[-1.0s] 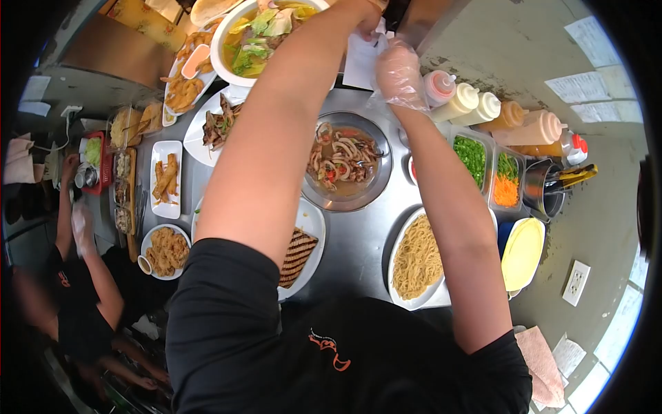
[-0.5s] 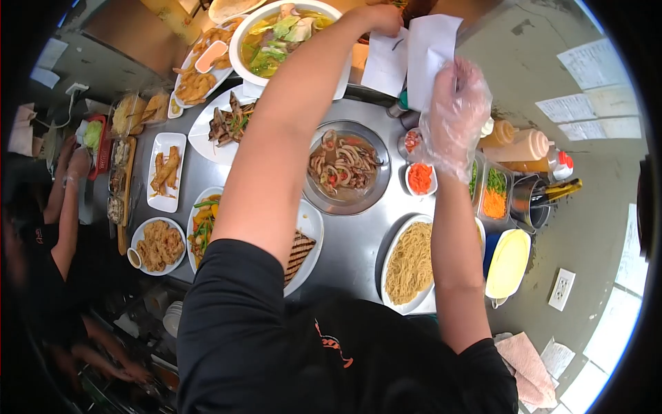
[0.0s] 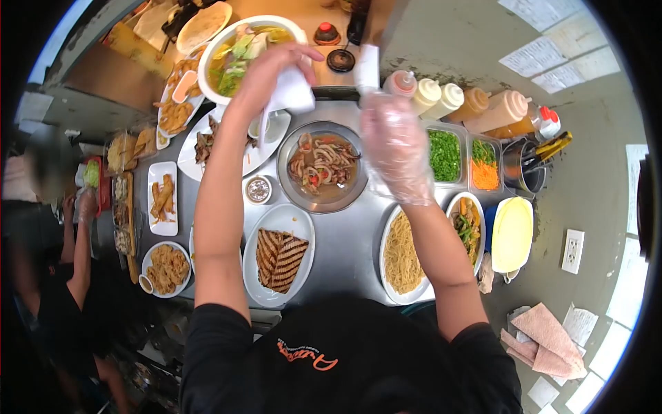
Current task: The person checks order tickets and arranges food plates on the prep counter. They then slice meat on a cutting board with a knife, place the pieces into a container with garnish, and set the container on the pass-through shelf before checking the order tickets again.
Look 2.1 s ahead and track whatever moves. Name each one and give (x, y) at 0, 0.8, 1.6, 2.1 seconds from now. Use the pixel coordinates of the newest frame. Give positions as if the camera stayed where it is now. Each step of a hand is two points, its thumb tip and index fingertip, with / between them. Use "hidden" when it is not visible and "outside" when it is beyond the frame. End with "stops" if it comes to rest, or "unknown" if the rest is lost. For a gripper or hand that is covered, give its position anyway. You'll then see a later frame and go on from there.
white order ticket: (367, 68) (327, 65) (74, 148) hidden
white order ticket with dark pen mark: (290, 93) (355, 35) (333, 51) (333, 51)
left hand: (302, 51)/(317, 56) (353, 37)/(339, 30) (59, 143)/(62, 125) unknown
right hand: (371, 113)/(370, 101) (349, 71)/(350, 70) (64, 141)/(79, 125) unknown

